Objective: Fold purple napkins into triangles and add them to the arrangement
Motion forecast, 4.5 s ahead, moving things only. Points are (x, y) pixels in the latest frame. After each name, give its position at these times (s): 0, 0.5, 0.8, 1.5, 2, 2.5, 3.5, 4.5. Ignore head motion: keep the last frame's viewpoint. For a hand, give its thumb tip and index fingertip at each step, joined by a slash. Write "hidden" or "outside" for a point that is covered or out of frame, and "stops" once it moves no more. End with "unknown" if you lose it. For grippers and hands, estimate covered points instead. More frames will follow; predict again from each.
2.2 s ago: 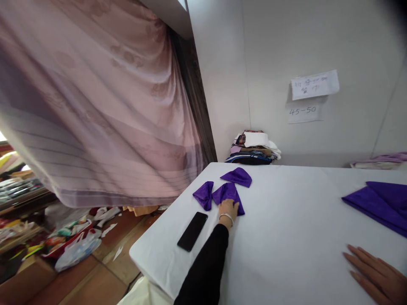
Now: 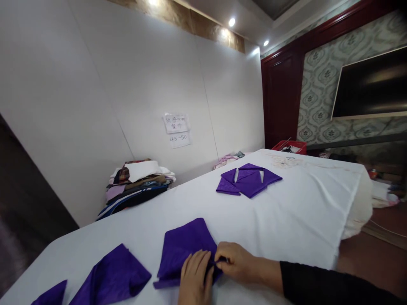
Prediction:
purple napkin: (186, 248) (190, 252) (192, 255) (224, 275) (239, 303) (230, 255) (225, 259) (214, 253)
left hand: (207, 268)/(210, 254) (189, 285)/(201, 264) (197, 277)/(200, 275) (260, 296)/outside outside (168, 251)/(162, 249) (208, 298)/(210, 298) (132, 236)/(135, 238)
right hand: (221, 265)/(215, 264) (225, 263)/(213, 260) (226, 265)/(210, 246) (232, 245)/(226, 243) (265, 217)/(258, 212) unknown

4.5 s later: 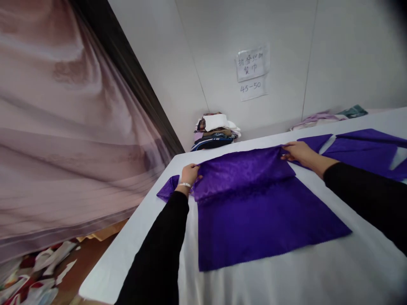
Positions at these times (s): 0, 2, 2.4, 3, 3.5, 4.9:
purple napkin: (258, 206) (308, 273) (278, 211) (270, 200) (269, 200) (266, 209)
left hand: (200, 165)/(202, 167) (199, 264)/(204, 256) (216, 188)/(211, 196) (215, 184)/(214, 190) (213, 184)/(211, 184) (188, 195)/(183, 193)
right hand: (282, 145)/(282, 147) outside/(401, 222) (316, 177)/(321, 179) (304, 170)/(305, 172) (304, 172)/(307, 169) (298, 223)/(288, 208)

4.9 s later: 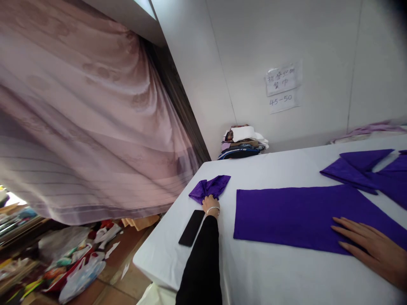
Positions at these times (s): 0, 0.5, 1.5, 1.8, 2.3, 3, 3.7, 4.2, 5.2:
left hand: (216, 197)/(212, 195) (301, 264)/(292, 234) (252, 232)/(264, 221) (234, 232)/(246, 219) (263, 214)/(257, 203) (244, 198)/(238, 191) (250, 201)/(244, 193) (262, 204)/(253, 194) (259, 192)/(250, 186)
right hand: (342, 247)/(327, 228) (341, 246)/(329, 226) (323, 245)/(304, 229) (404, 263)/(369, 239) (297, 232)/(290, 213) (346, 202)/(352, 191) (330, 203)/(328, 192) (269, 201)/(268, 191) (331, 203)/(328, 194)

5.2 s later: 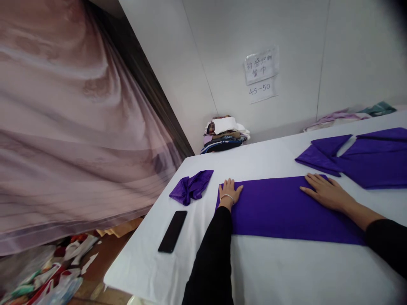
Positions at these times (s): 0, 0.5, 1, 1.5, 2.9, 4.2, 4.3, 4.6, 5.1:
purple napkin: (280, 208) (280, 208) (280, 208) (280, 208) (280, 208) (267, 215) (269, 215) (278, 214) (303, 211)
left hand: (242, 185)/(233, 180) (219, 197)/(213, 192) (250, 216)/(241, 203) (236, 212)/(225, 201) (218, 208)/(213, 203) (215, 218)/(212, 216) (217, 216)/(214, 211) (232, 202)/(228, 190) (323, 195)/(306, 182)
right hand: (305, 190)/(303, 181) (302, 188)/(302, 178) (253, 226)/(251, 206) (334, 220)/(327, 200) (326, 224)/(318, 204) (284, 232)/(275, 211) (285, 230)/(276, 211) (290, 218)/(280, 205) (329, 183)/(302, 191)

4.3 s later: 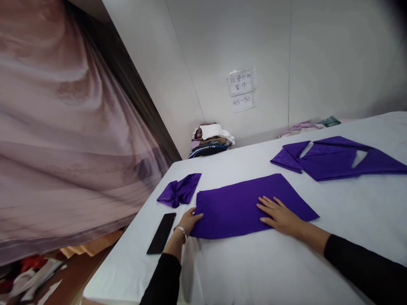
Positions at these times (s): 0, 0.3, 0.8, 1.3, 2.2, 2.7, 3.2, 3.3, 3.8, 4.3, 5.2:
purple napkin: (248, 205) (253, 203) (273, 201) (276, 198) (274, 199) (270, 199) (270, 199) (270, 199) (274, 197) (269, 199) (262, 206)
left hand: (205, 214)/(203, 209) (218, 197)/(215, 189) (288, 188)/(277, 179) (263, 210)/(256, 198) unknown
right hand: (262, 219)/(256, 205) (265, 208)/(258, 199) (292, 178)/(275, 186) (286, 186)/(279, 178) (295, 189)/(291, 179) (273, 209)/(268, 196) (274, 209)/(268, 196) (274, 208)/(268, 196) (306, 191)/(298, 187) (304, 229)/(292, 217) (256, 211)/(247, 200)

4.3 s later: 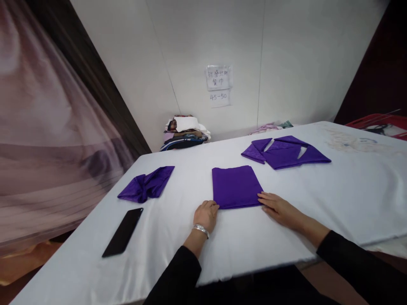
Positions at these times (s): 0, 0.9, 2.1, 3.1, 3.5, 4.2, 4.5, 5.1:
purple napkin: (237, 186) (232, 193) (229, 193) (225, 193) (226, 191) (225, 191) (226, 192) (227, 197)
left hand: (216, 208)/(222, 208) (215, 198)/(212, 189) (233, 212)/(227, 194) (207, 222)/(210, 220) (215, 228)/(217, 226) (214, 219)/(218, 218) (209, 198)/(214, 193) (216, 190)/(206, 184)
right hand: (263, 208)/(255, 200) (226, 198)/(219, 189) (251, 178)/(247, 174) (237, 207)/(234, 207) (219, 222)/(217, 224) (218, 222)/(216, 226) (214, 195)/(206, 190) (223, 177)/(223, 170)

